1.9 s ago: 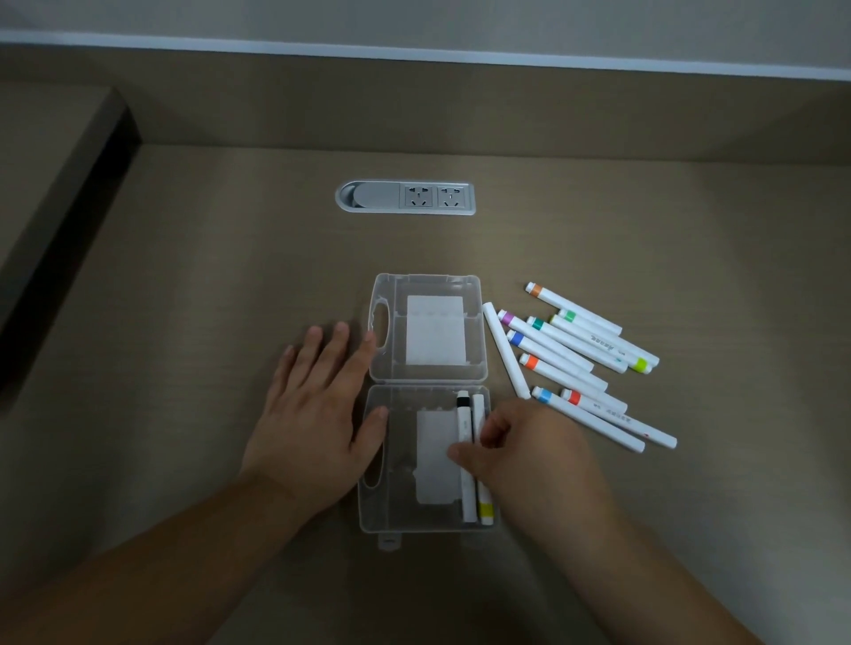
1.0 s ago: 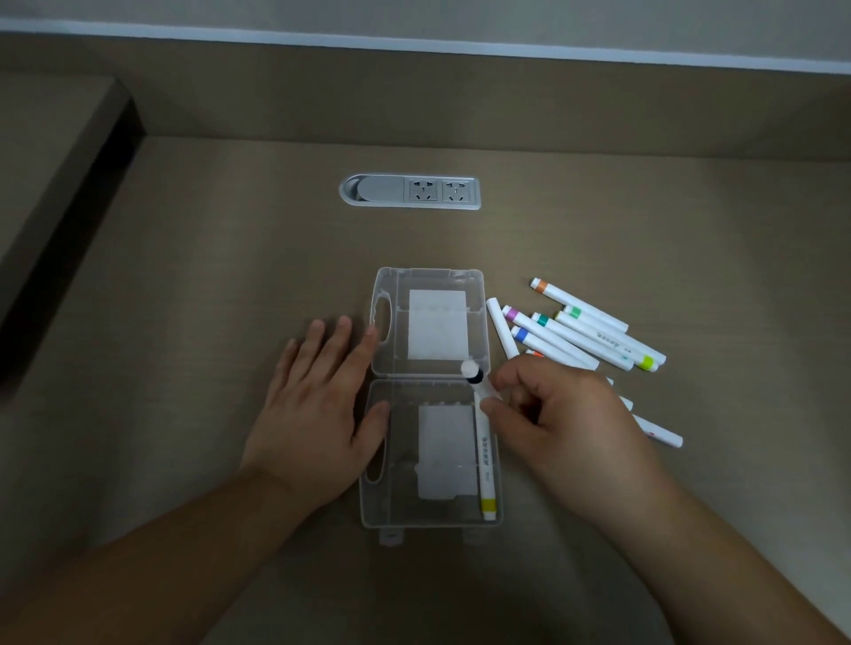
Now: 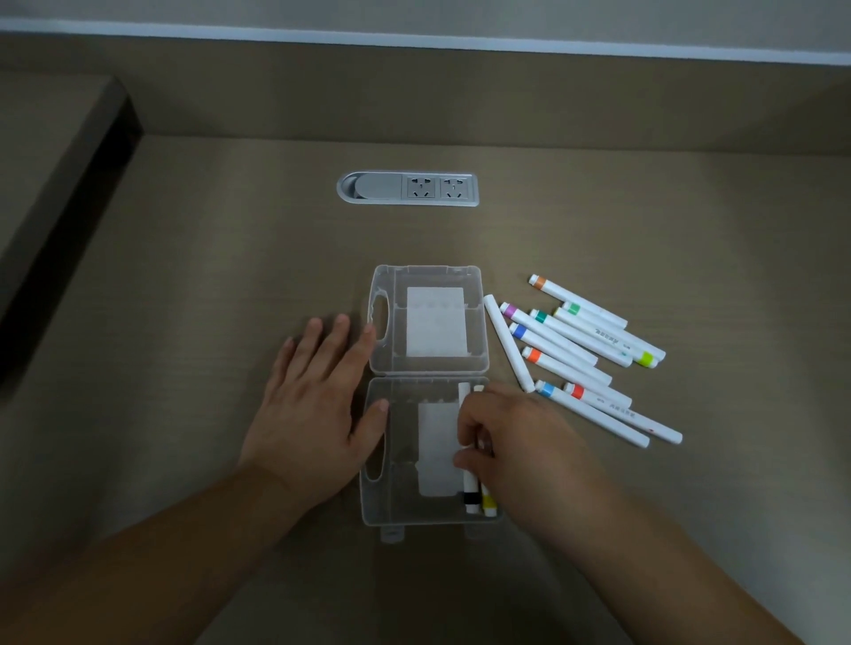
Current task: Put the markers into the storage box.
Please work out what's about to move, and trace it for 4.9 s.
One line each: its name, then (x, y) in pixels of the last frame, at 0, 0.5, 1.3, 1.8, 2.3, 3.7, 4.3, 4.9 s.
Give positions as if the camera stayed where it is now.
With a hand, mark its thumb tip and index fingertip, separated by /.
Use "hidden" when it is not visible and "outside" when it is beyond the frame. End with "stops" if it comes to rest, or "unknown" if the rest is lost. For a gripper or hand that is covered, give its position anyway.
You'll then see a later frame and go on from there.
white marker with light blue band: (592, 414) (579, 407) (446, 457) (450, 444) stops
white marker with red band: (624, 414) (624, 414) (624, 414) (624, 414) (625, 413) (426, 456) (430, 449) (434, 440)
right hand: (452, 437)/(452, 429) (579, 414)/(577, 404) (460, 493)/(439, 467) (436, 437)/(426, 424) (612, 427)/(619, 420) (421, 446)/(417, 438) (416, 433)/(432, 415) (588, 391)/(589, 376)

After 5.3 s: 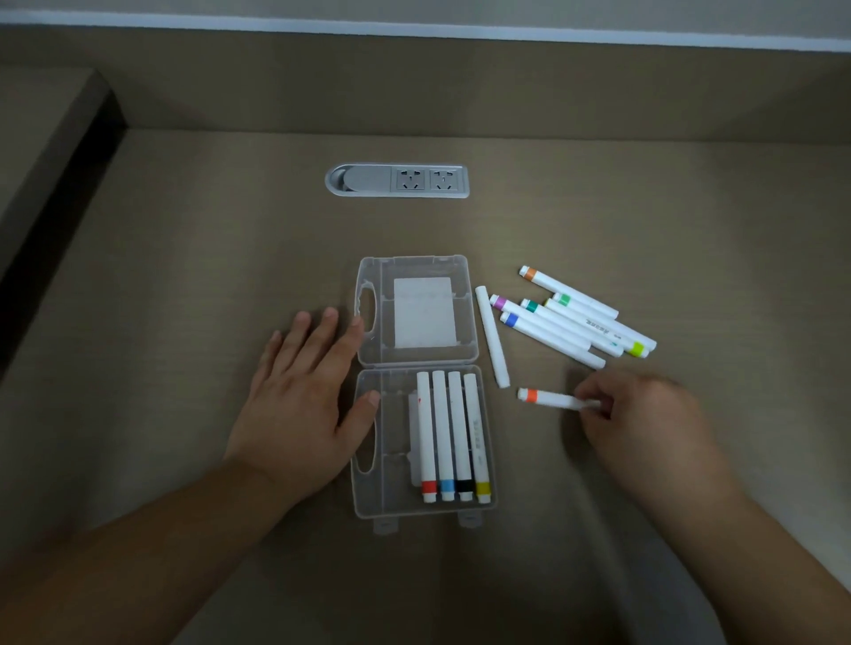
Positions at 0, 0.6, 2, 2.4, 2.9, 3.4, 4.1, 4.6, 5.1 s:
white marker with orange band: (574, 403) (543, 438) (397, 441) stops
plain white marker: (493, 336) (493, 336) (493, 336) (486, 331) (510, 381) (410, 432) (387, 439) (381, 444) (381, 444)
right hand: (590, 415)/(575, 408) (540, 429)/(542, 424) (432, 395)/(429, 398) (486, 339)/(494, 341) (516, 401)/(499, 384) (401, 447)/(411, 412) (382, 444)/(406, 408) (392, 414)/(398, 371) (543, 355)/(547, 364)

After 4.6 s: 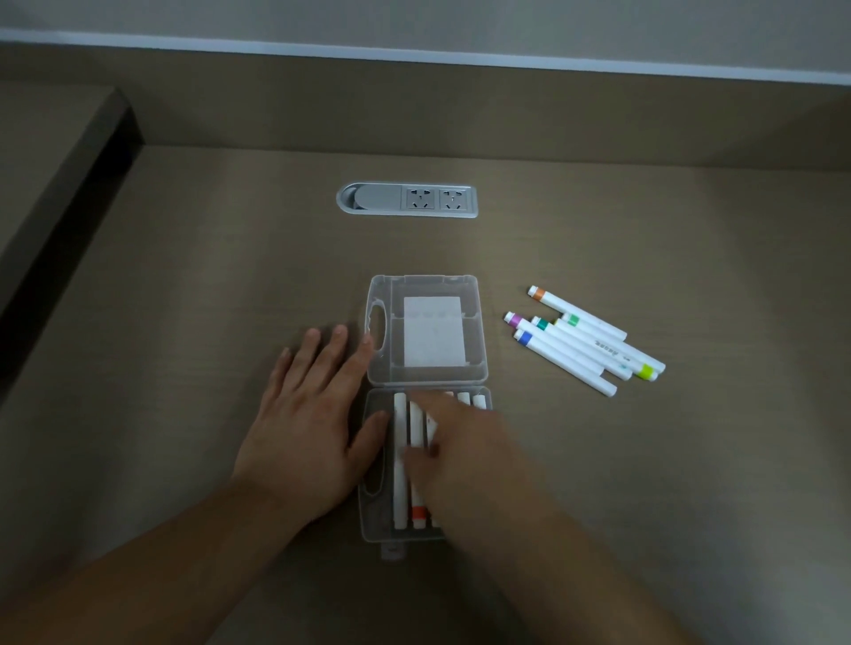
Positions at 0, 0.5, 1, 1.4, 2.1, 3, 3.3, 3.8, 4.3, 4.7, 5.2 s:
white marker with dark blue band: (565, 363) (549, 368) (498, 338) (481, 351) (469, 340) stops
white marker with purple band: (553, 343) (553, 343) (553, 343) hidden hidden (492, 330) (456, 343) (447, 340) (446, 351) (456, 347) (456, 341)
left hand: (384, 405)/(366, 330) (383, 407)/(366, 329) (385, 422)/(368, 338) stops
right hand: (403, 435)/(409, 390) (552, 376)/(556, 385) (501, 342)/(504, 346) (491, 349)/(473, 344) (476, 335)/(479, 335) (511, 343)/(505, 341) (481, 338)/(463, 326) (458, 312)/(447, 312) (447, 314)/(450, 303) (459, 323)/(453, 307) (458, 336)/(452, 337)

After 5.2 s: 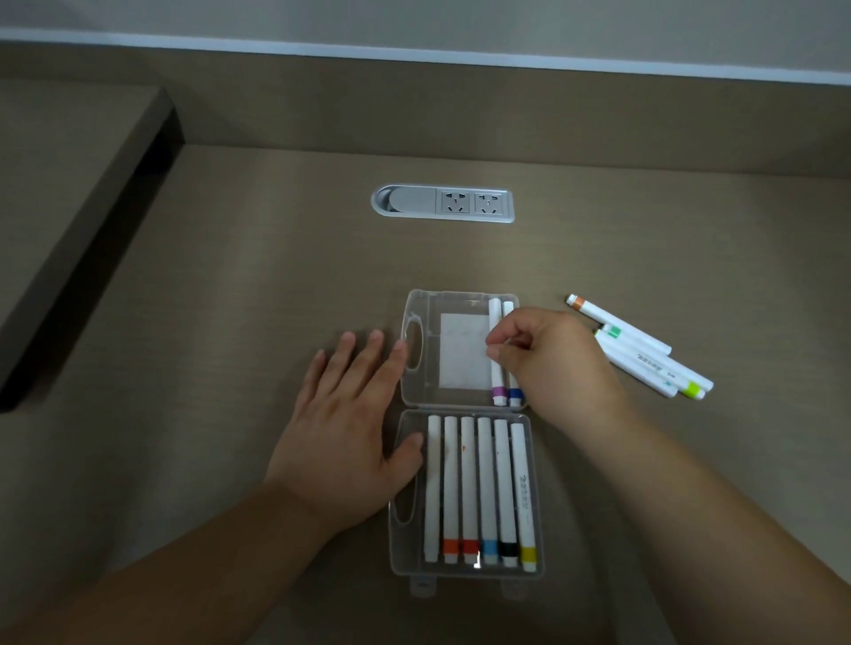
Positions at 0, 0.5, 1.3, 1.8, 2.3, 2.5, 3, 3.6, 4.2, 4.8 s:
white marker with brown band: (618, 323) (618, 323) (519, 317) (484, 337) (482, 321) (491, 345) (484, 355) stops
white marker with light green band: (657, 356) (657, 356) (657, 356) (657, 356) (657, 356) (657, 356) (657, 356) (659, 357) (641, 324) (490, 357)
right hand: (494, 344)/(488, 345) (505, 337)/(511, 342) (511, 323)/(504, 309) (485, 343)/(474, 345) (476, 326)/(485, 304) (492, 343)/(497, 332) (474, 363)/(494, 351) (664, 358)/(661, 362) (634, 328)/(634, 332) (511, 357)/(483, 347)

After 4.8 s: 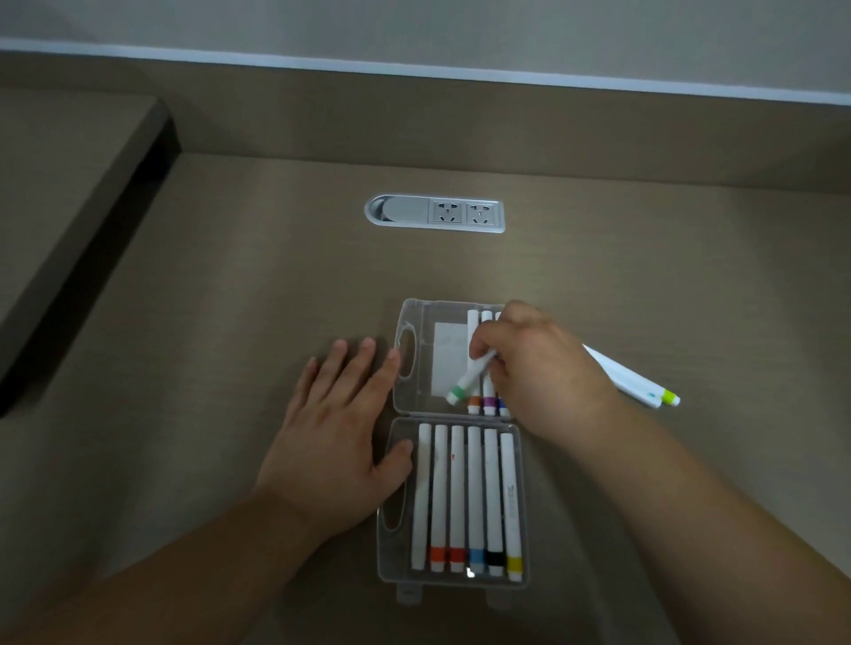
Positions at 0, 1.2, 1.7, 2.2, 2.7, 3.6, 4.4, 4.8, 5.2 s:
white marker with dark green band: (628, 387) (628, 387) (599, 370) (559, 363) (456, 361) (444, 360) stops
white marker with lime band: (629, 374) (629, 374) (629, 374) (629, 374) (629, 374) (629, 374) (621, 373) (477, 350) (435, 356)
right hand: (500, 365)/(473, 355) (449, 350)/(452, 321) (614, 387)/(603, 373) (560, 369)/(558, 369) (472, 364)/(443, 354) (438, 354)/(439, 319) (621, 385)/(616, 376) (467, 355)/(473, 358) (432, 357)/(446, 361)

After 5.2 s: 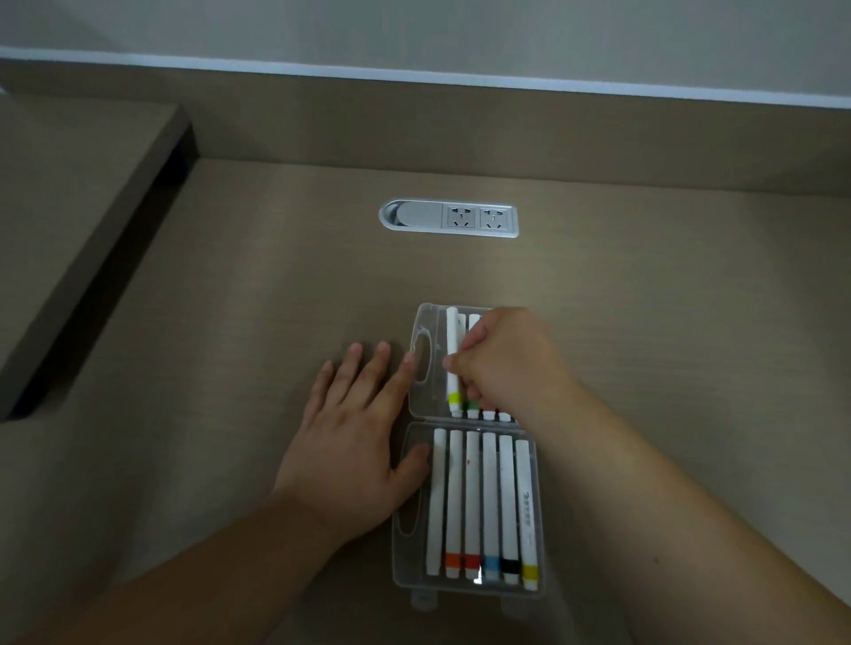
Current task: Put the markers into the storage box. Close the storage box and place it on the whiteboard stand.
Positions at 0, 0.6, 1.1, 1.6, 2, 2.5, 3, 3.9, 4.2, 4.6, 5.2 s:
clear plastic storage box: (469, 443) (469, 443) (468, 442) (481, 445) (491, 384) (479, 380) (496, 389) (509, 415) (509, 416) (504, 427) (534, 433)
white marker with black band: (508, 507) (508, 507) (508, 507) (525, 504) (537, 392) (515, 381) (537, 393) (564, 409) (565, 408) hidden hidden
white marker with light blue band: (491, 505) (491, 505) (491, 505) (505, 502) (516, 389) (498, 380) (520, 391) (541, 406) (542, 405) hidden hidden
white marker with red band: (472, 504) (472, 504) (472, 504) (486, 501) (493, 387) (484, 379) (501, 391) (520, 403) (519, 402) hidden hidden
white marker with orange band: (455, 503) (455, 503) (455, 503) (467, 501) (472, 385) (467, 379) (482, 391) (499, 402) (499, 402) hidden hidden
plain white marker: (436, 501) (436, 501) (436, 501) (448, 499) (454, 383) (451, 378) (464, 386) hidden hidden hidden (531, 401)
left hand: (431, 441)/(410, 344) (430, 441)/(412, 346) (408, 430)/(420, 355) (425, 474)/(432, 378) (424, 420)/(435, 381) (446, 430)/(404, 373) (468, 435)/(470, 383) (469, 352)/(478, 373) (472, 352)/(474, 366) (475, 355)/(484, 379) (474, 383)/(508, 377)
right hand: (448, 361)/(461, 365) (425, 365)/(453, 357) (554, 459)/(526, 411) (541, 501)/(519, 427) (544, 430)/(526, 402) (536, 435)/(548, 394) (535, 427)/(534, 377) (562, 359)/(522, 378) (555, 361)/(520, 379) (483, 419)/(503, 396) (587, 384)/(555, 377)

